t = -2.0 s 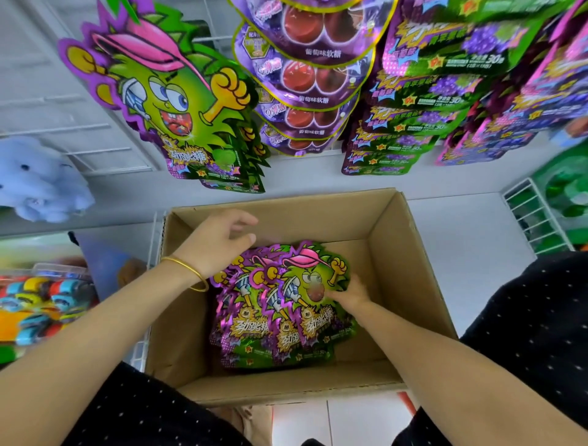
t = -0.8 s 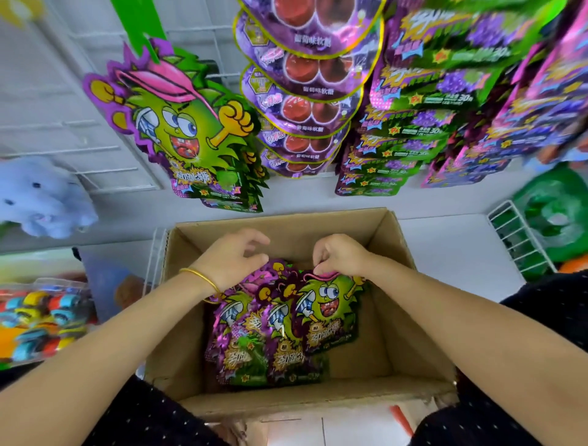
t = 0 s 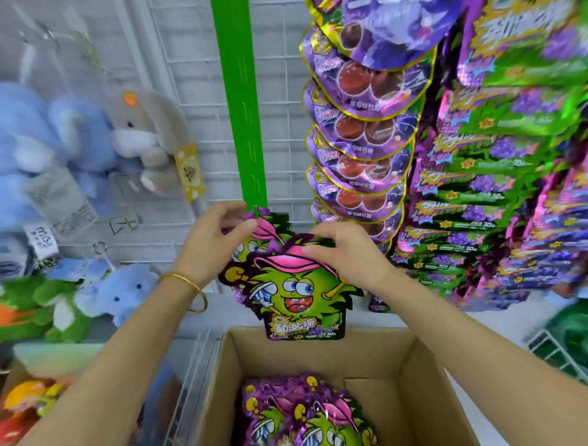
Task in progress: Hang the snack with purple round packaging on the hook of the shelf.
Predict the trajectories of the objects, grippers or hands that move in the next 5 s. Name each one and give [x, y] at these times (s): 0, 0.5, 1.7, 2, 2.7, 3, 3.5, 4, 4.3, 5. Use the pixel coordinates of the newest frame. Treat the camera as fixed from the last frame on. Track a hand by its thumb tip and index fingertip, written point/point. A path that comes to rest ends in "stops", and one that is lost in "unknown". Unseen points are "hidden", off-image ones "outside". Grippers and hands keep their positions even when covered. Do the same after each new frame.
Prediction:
green and purple cartoon candy packet: [296, 289] [260, 230] [263, 288] stops
green and purple cartoon candy packet: [333, 425] [333, 425] [333, 425] outside [321, 412] [305, 350] [261, 230] [255, 212] [253, 217] [257, 226]
left hand: [254, 221]/[251, 204] [255, 158]/[239, 173] [275, 297]/[273, 260] [290, 342]/[292, 310] [313, 375]/[312, 362] [296, 322]/[286, 327] [239, 127]/[235, 127] [248, 127]/[247, 140] [248, 124]/[252, 134] [242, 131]/[246, 147]
right hand: [298, 248]/[304, 253] [269, 177]/[268, 176] [333, 314]/[325, 296] [349, 430]/[355, 396] [328, 364]/[325, 369] [310, 309]/[308, 310] [266, 169]/[269, 173] [263, 134]/[269, 130] [264, 146]/[271, 142] [262, 159]/[270, 151]

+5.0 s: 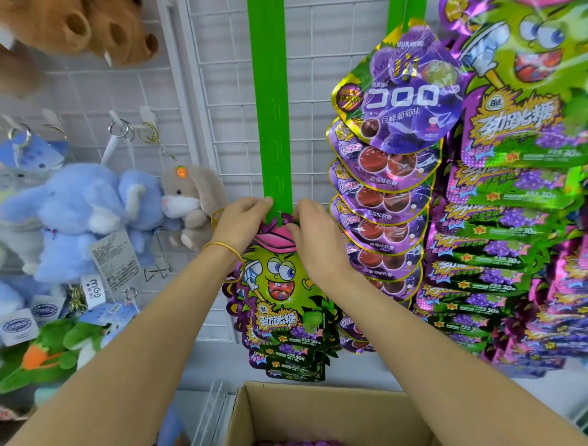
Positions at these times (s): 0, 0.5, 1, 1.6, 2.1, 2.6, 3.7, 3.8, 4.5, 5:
green and purple cartoon candy packet: [280, 280] [285, 328] stops
green and purple cartoon candy packet: outside outside outside outside [330, 426] [313, 329] [279, 241] [277, 247] [282, 303] [282, 303]
left hand: [272, 196]/[274, 210] [277, 340]/[285, 306] [292, 385]/[301, 373] [307, 406]/[311, 386] [306, 378]/[307, 376] [258, 212]/[251, 196] [277, 156]/[270, 171] [275, 153]/[266, 177] [286, 352]/[298, 328] [294, 383]/[303, 376]
right hand: [288, 220]/[295, 214] [337, 325]/[330, 310] outside outside [350, 394]/[348, 387] [316, 271]/[322, 271] [297, 166]/[287, 152] [298, 177]/[288, 164] [347, 346]/[339, 333] outside

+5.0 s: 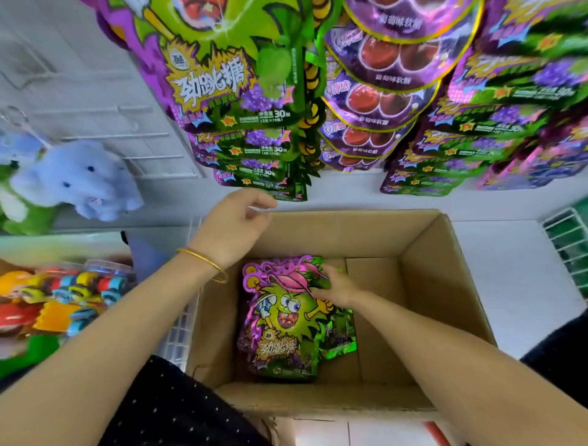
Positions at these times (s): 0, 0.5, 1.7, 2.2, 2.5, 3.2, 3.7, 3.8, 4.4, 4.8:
green and purple cartoon candy packet: [285, 317] [281, 324] outside hidden hidden hidden hidden hidden hidden hidden
green and purple cartoon candy packet: [338, 333] [338, 333] [338, 333] [338, 333] [338, 333] [338, 333] [338, 333] [338, 333] [314, 301] [309, 302]
left hand: [268, 209]/[279, 201] [269, 226]/[279, 218] outside unknown
right hand: [310, 291]/[319, 266] [304, 290]/[307, 271] outside unknown

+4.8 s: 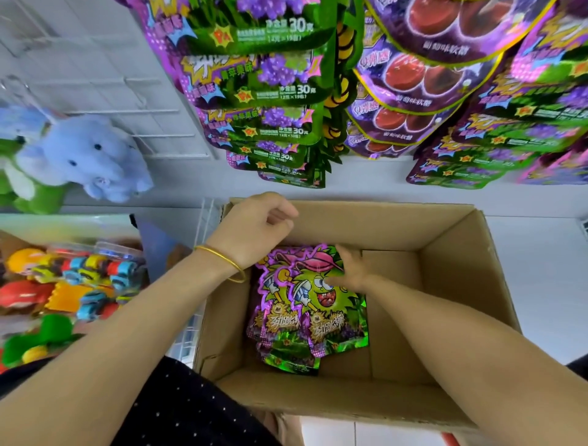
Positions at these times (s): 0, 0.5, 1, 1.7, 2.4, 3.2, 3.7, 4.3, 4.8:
green and purple cartoon candy packet: [323, 299] [325, 314] [350, 292] hidden hidden hidden hidden hidden hidden
green and purple cartoon candy packet: [276, 296] [276, 296] [276, 296] hidden hidden hidden [294, 293] [290, 297] [309, 269]
left hand: [289, 216]/[300, 212] [290, 217]/[298, 212] [333, 239]/[328, 225] unknown
right hand: [323, 280]/[337, 243] [330, 279]/[334, 274] [363, 238]/[364, 204] unknown

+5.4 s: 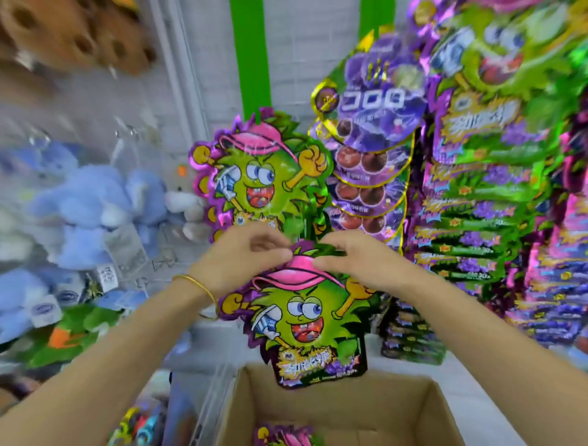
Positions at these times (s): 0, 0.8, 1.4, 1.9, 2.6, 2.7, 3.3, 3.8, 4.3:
green and purple cartoon candy packet: [303, 317] [263, 151] [265, 170] [271, 220] stops
green and purple cartoon candy packet: [289, 437] [289, 437] [289, 437] [289, 437] outside outside [322, 417] [326, 328] [279, 140]
left hand: [290, 256]/[290, 250] [246, 45]/[242, 53] [239, 73]/[234, 58] [263, 358]/[279, 348] [264, 363]/[275, 357] [266, 365]/[277, 357] [300, 385]/[296, 355] [306, 276]/[288, 275] [234, 5]/[237, 18]
right hand: [309, 261]/[318, 265] [267, 60]/[275, 64] [267, 90]/[280, 83] [323, 395]/[317, 392] outside outside [345, 384]/[341, 368] [336, 265]/[337, 260] [282, 50]/[290, 52]

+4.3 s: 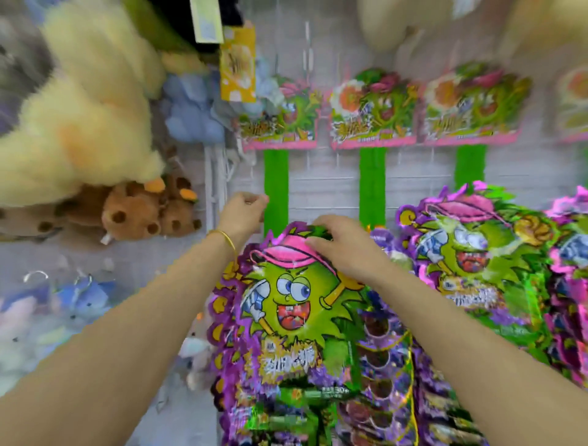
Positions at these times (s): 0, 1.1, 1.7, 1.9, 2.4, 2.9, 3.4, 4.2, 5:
green and purple cartoon candy packet: [294, 308] [276, 277] [282, 339] stops
green and purple cartoon candy packet: outside outside outside outside outside outside outside [282, 266] [279, 229]
left hand: [267, 198]/[267, 203] [272, 187]/[269, 207] outside outside outside outside outside [265, 173]/[267, 180] [275, 163]/[274, 172]
right hand: [301, 238]/[306, 236] [290, 220]/[297, 221] outside outside outside outside outside [289, 204]/[291, 204] [290, 164]/[294, 164]

